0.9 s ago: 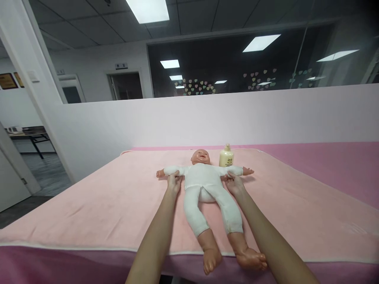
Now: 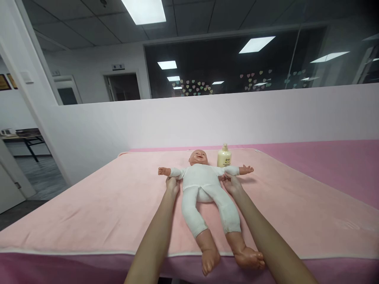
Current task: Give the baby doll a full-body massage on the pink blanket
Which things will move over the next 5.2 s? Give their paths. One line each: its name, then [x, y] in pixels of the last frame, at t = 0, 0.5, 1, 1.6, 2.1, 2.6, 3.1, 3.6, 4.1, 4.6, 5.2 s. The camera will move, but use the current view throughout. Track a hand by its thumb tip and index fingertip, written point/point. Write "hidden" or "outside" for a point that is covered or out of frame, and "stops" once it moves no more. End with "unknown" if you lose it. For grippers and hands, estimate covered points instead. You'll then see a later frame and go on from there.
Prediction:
right hand: [224, 173]/[227, 172] [223, 173]/[227, 172] [224, 173]/[227, 172] [224, 172]/[228, 172] [225, 173]/[228, 172] [225, 174]/[227, 173] [228, 173]/[229, 172] [232, 172]/[230, 171] stops

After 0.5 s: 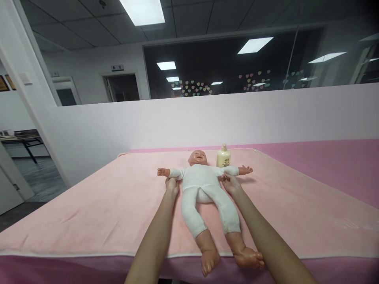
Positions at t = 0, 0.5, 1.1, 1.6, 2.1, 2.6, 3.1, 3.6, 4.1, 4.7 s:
right hand: [223, 173]/[226, 173] [223, 173]/[227, 173] [224, 173]/[227, 173] [224, 174]/[228, 173] [225, 174]/[227, 173] [227, 173]/[228, 173] [231, 173]/[230, 172] stops

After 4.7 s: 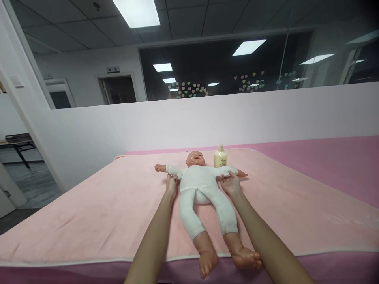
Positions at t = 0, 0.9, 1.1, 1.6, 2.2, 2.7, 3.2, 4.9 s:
left hand: [179, 177]/[173, 169] [179, 177]/[174, 169] [179, 177]/[174, 169] [178, 177]/[173, 170] [177, 175]/[173, 172] [176, 175]/[173, 172] [176, 175]/[173, 172] [171, 173]/[170, 170]
right hand: [228, 172]/[227, 173] [228, 172]/[227, 172] [228, 172]/[227, 172] [226, 172]/[227, 173] [219, 167]/[221, 171] [220, 168]/[221, 172] stops

